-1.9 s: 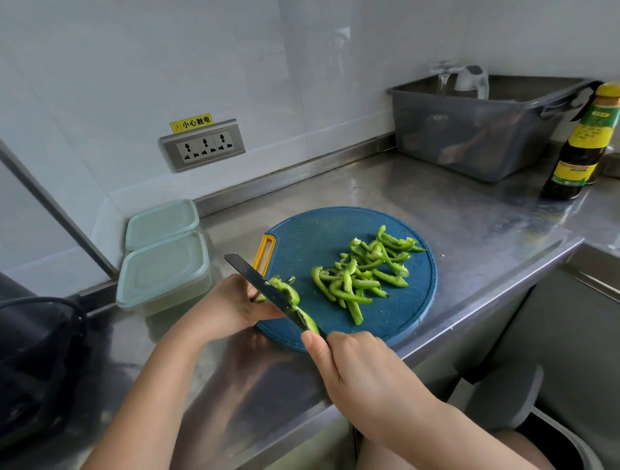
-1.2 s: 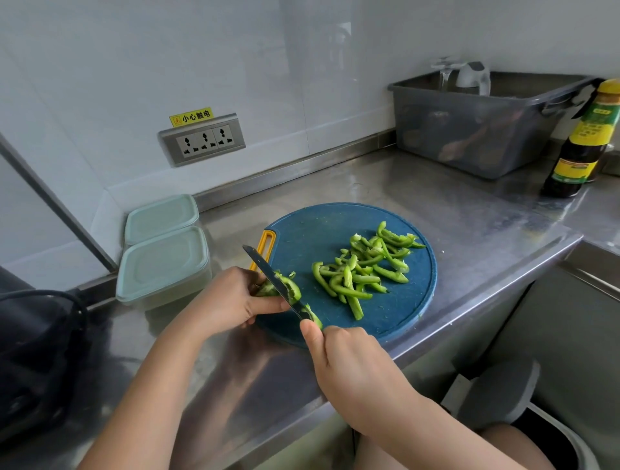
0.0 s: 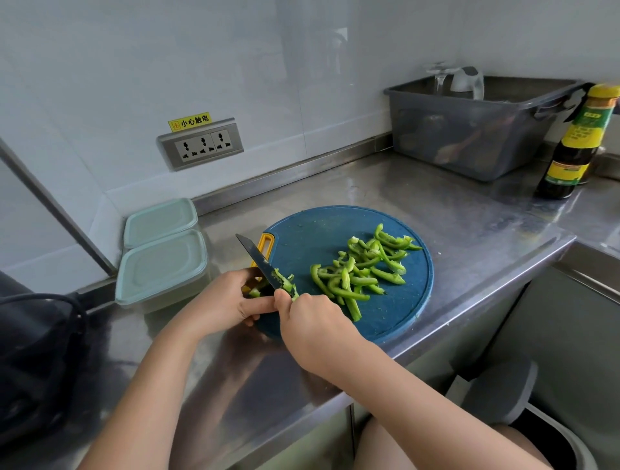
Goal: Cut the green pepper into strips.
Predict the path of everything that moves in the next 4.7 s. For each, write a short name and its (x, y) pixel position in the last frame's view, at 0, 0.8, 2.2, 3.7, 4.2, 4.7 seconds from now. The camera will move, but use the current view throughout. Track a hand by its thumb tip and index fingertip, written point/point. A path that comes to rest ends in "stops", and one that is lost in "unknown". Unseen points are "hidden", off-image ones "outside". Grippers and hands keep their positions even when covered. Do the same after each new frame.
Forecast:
black kitchen knife: (276, 281) (363, 253) (288, 317) (288, 295) (331, 276) (289, 307)
left hand: (294, 302)/(282, 285) (284, 319)/(267, 268) (281, 306)/(285, 294) (275, 306)/(267, 293) (281, 311)/(281, 265) (283, 315)/(277, 289)
right hand: (279, 287)/(289, 320) (352, 219)/(359, 254) (289, 332)/(325, 372) (284, 283)/(288, 285) (315, 246)/(329, 287) (294, 316)/(334, 362)

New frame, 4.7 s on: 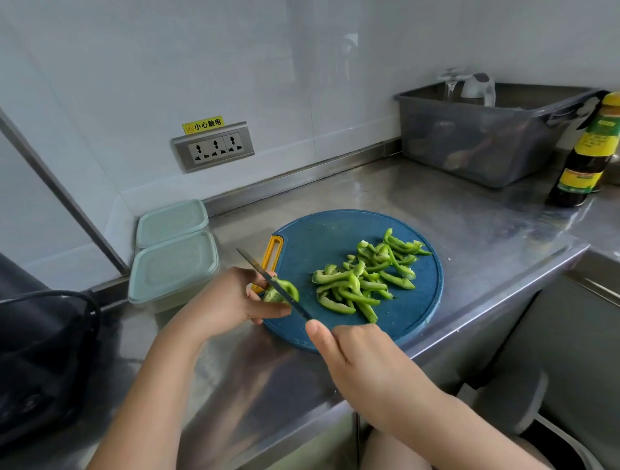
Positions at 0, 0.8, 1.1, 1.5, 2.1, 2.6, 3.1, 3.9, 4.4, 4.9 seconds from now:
black kitchen knife: (300, 309) (298, 315) (294, 313) (296, 306) (288, 286) (304, 291) (307, 299) (290, 322) stops
left hand: (292, 317)/(287, 291) (294, 308)/(281, 297) (294, 305)/(281, 296) (295, 304)/(278, 303) (294, 298)/(282, 304) (290, 316)/(290, 286) (280, 299)/(277, 303) (271, 296)/(272, 305) (275, 297)/(275, 306) (274, 293)/(278, 303)
right hand: (306, 319)/(344, 365) (303, 328)/(335, 376) (296, 325)/(322, 373) (294, 314)/(320, 362) (302, 287)/(302, 318) (299, 272)/(308, 304) (309, 302)/(351, 348) (291, 359)/(322, 376) (285, 359)/(317, 373) (303, 324)/(328, 372)

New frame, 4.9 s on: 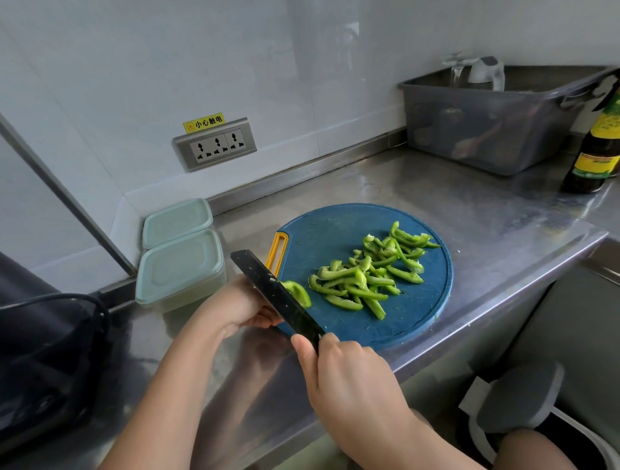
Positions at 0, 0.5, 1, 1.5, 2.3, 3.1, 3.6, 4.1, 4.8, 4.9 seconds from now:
black kitchen knife: (295, 316) (293, 304) (287, 285) (303, 289) (296, 314) (291, 314) (286, 302) (279, 283) (327, 284) (341, 278)
green pepper piece: (294, 296) (291, 296) (286, 300) (287, 303) (284, 294) (286, 293) (285, 296) (280, 299) stops
left hand: (280, 290)/(284, 300) (280, 298)/(283, 300) (284, 300)/(287, 297) (287, 303)/(282, 295) (278, 293)/(276, 298) (273, 290)/(275, 299) (274, 297)/(280, 300) (275, 297)/(279, 298) (286, 301)/(284, 302) (286, 301)/(284, 305)
right hand: (309, 322)/(336, 370) (283, 321)/(321, 352) (290, 291)/(326, 329) (288, 267)/(308, 309) (301, 326)/(340, 372) (288, 341)/(317, 368) (281, 307)/(312, 351) (287, 286)/(300, 320) (308, 243)/(319, 289) (324, 234)/(331, 282)

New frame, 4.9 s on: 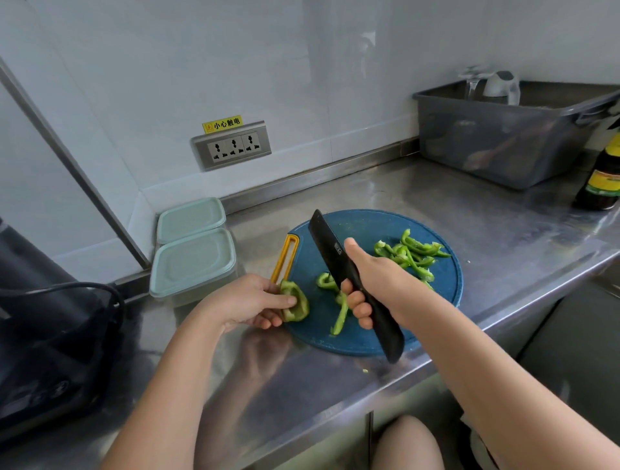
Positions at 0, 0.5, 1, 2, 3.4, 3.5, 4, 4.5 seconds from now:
black kitchen knife: (353, 281) (297, 306) (292, 311) (292, 292) (340, 301) (323, 300) (298, 307) (289, 298)
green pepper piece: (294, 301) (290, 292) (290, 292) (292, 293) (293, 294) (294, 293) (291, 293) (291, 288)
left hand: (296, 302)/(295, 305) (286, 291)/(289, 297) (290, 292)/(287, 299) (283, 298)/(295, 297) (294, 294)/(292, 298) (293, 292)/(293, 295) (285, 293)/(290, 302) (277, 296)/(285, 299)
right hand: (338, 238)/(344, 285) (296, 316)/(327, 364) (284, 328)/(317, 367) (285, 294)/(304, 338) (331, 268)/(340, 318) (316, 283)/(337, 337) (297, 316)/(327, 363) (285, 310)/(305, 348)

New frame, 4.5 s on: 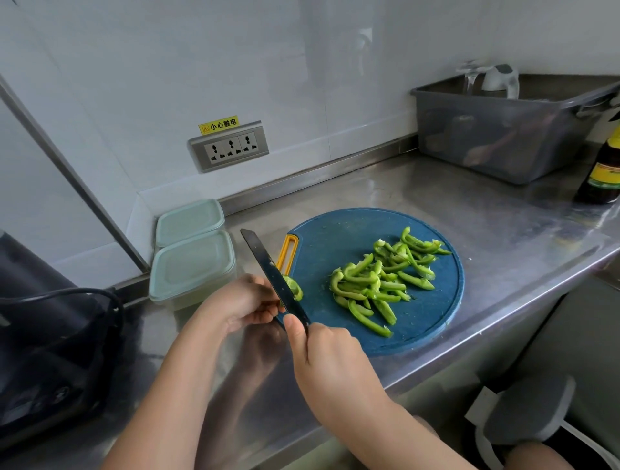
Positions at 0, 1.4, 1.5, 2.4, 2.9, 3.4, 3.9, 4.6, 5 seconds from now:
black kitchen knife: (289, 300) (328, 310) (348, 301) (328, 308) (310, 322) (311, 321) (314, 319) (328, 332) (313, 322)
green pepper piece: (291, 290) (298, 291) (304, 295) (309, 304) (303, 310) (304, 312) (302, 313) (300, 315) (291, 310)
left hand: (277, 297)/(285, 300) (295, 293)/(290, 288) (301, 295)/(293, 290) (312, 318)/(307, 307) (293, 306)/(288, 298) (297, 309)/(288, 304) (300, 306)/(290, 300) (298, 308)/(290, 301) (293, 306)/(286, 299)
right hand: (284, 312)/(305, 350) (329, 288)/(332, 346) (347, 280)/(348, 335) (330, 304)/(353, 360) (310, 327)/(344, 376) (313, 328)/(350, 377) (316, 326)/(354, 367) (313, 309)/(334, 347) (330, 335)/(308, 292)

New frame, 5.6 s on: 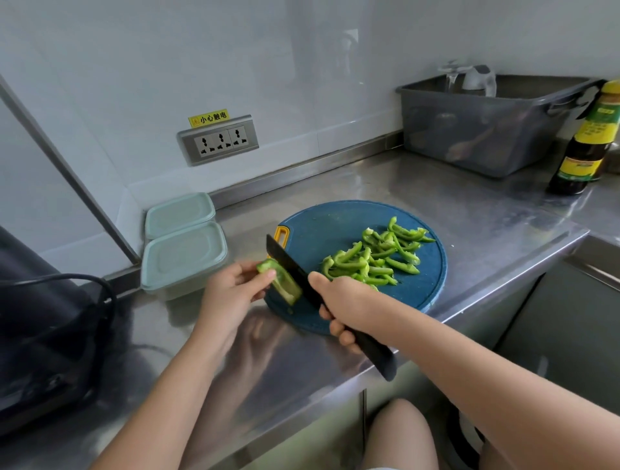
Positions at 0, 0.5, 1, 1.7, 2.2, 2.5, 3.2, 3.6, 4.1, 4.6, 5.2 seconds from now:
black kitchen knife: (325, 300) (320, 305) (305, 300) (313, 309) (304, 299) (302, 299) (318, 309) (304, 298) (310, 303) (324, 312) (319, 312)
green pepper piece: (281, 281) (295, 296) (293, 295) (289, 294) (278, 286) (257, 269) (290, 297) stops
left hand: (274, 275)/(271, 267) (289, 290)/(280, 284) (287, 289)/(281, 284) (287, 289)/(291, 280) (280, 284)/(285, 271) (248, 264)/(247, 256) (285, 289)/(277, 283) (284, 289)/(278, 285) (283, 291)/(277, 286) (279, 295)/(273, 283) (282, 290)/(282, 276)
right hand: (309, 281)/(322, 315) (312, 292)/(347, 338) (304, 303)/(338, 347) (327, 313)/(320, 290) (298, 293)/(302, 307) (306, 295)/(300, 287) (309, 288)/(333, 339) (303, 297)/(339, 339) (312, 295)/(326, 323) (310, 286)/(329, 330) (297, 290)/(323, 335)

